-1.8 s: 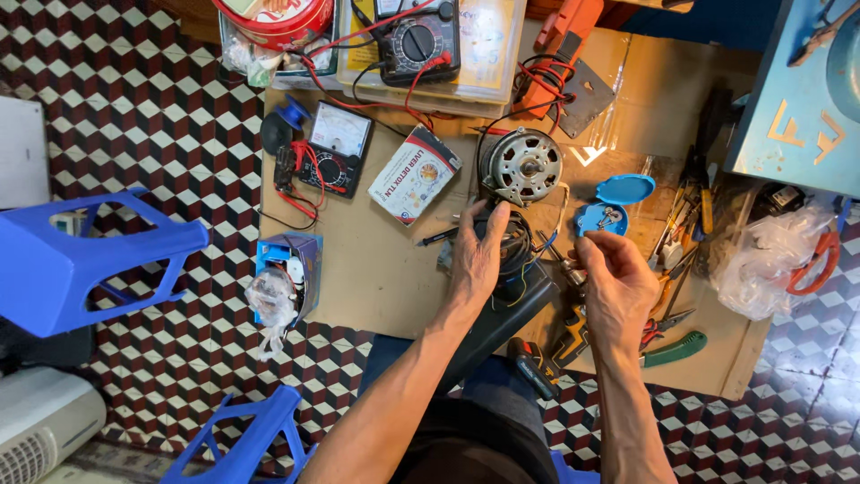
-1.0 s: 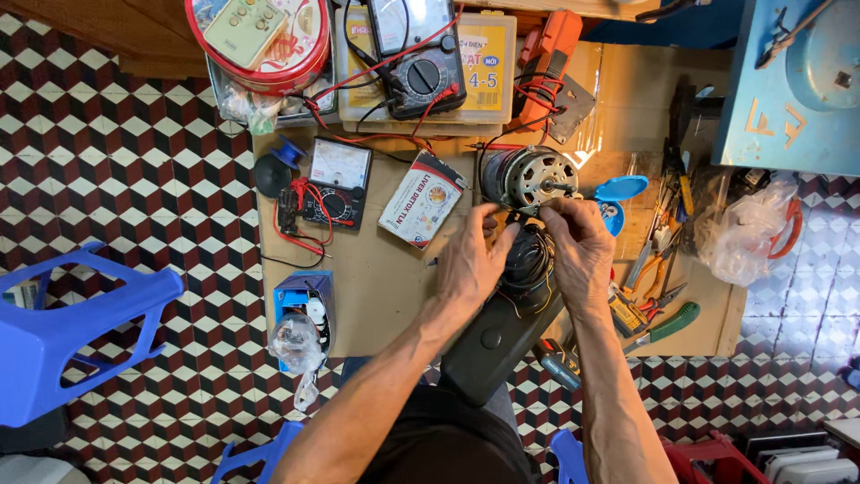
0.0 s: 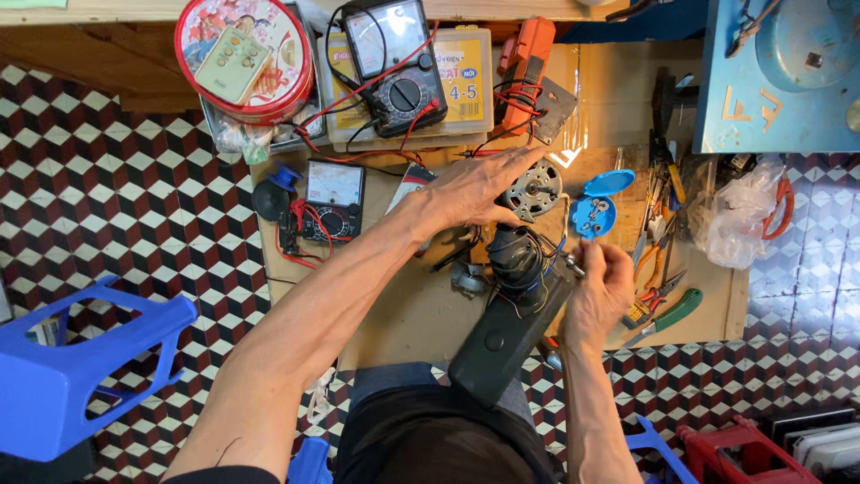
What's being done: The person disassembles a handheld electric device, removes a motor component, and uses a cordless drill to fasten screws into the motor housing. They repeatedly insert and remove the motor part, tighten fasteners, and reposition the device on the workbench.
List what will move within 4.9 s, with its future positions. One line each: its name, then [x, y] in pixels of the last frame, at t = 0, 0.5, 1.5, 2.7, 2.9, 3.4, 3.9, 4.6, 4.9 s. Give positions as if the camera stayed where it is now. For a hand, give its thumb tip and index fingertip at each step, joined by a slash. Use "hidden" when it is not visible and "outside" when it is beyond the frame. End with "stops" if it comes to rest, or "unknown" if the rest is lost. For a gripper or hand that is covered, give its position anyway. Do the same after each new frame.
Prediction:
red-handled needle-nose pliers: [654, 298] [654, 298] [654, 298] [693, 298] [769, 338] [541, 263] [524, 267] [535, 272] [522, 267]
left hand: [513, 229]/[547, 143] [513, 231]/[537, 142] [500, 224]/[539, 147] [502, 226]/[536, 145] [504, 225]/[536, 144] [503, 219]/[534, 138] stops
right hand: [594, 253]/[590, 248] [590, 268]/[589, 262] [545, 226]/[548, 219] [687, 290]/[695, 296] [770, 333]/[768, 317] [543, 260]/[528, 260] [525, 263]/[510, 265] [520, 269]/[505, 272] [505, 265]/[492, 273]

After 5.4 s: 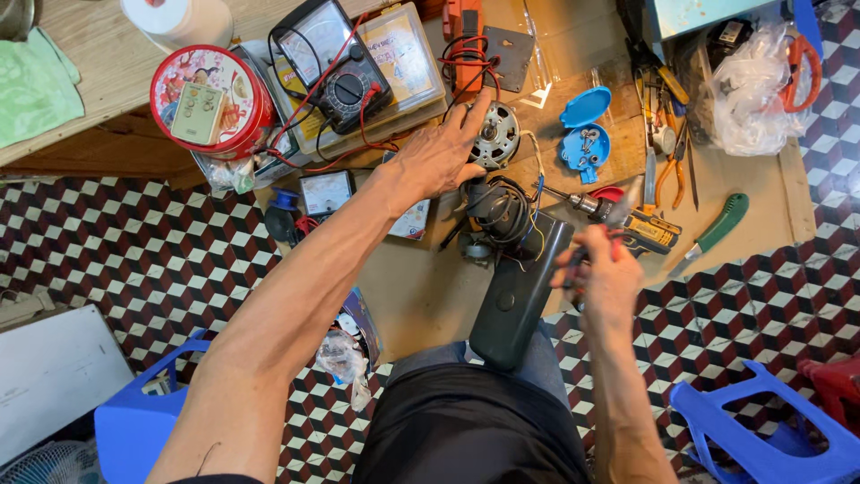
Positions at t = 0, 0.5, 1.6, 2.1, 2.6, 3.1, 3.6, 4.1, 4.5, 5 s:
round metal electric motor: [492, 136] [491, 137] [491, 137] [502, 131] [504, 127] stops
red-handled needle-nose pliers: [613, 226] [624, 141] [617, 143] stops
left hand: [480, 177]/[485, 88] [475, 180]/[483, 93] [482, 178]/[485, 94] [488, 173]/[491, 91] [490, 171]/[494, 92] [493, 172]/[495, 91] [492, 172]/[494, 90] [493, 171]/[496, 93] [496, 171]/[496, 91] [488, 168]/[498, 89]
right hand: [593, 232]/[579, 243] [614, 155]/[636, 151] [583, 184]/[578, 175] [493, 159]/[493, 151] [488, 159]/[496, 153] [484, 159]/[497, 151] [485, 155]/[498, 151] [484, 159]/[491, 152] [494, 164]/[490, 152] [495, 161]/[496, 150]

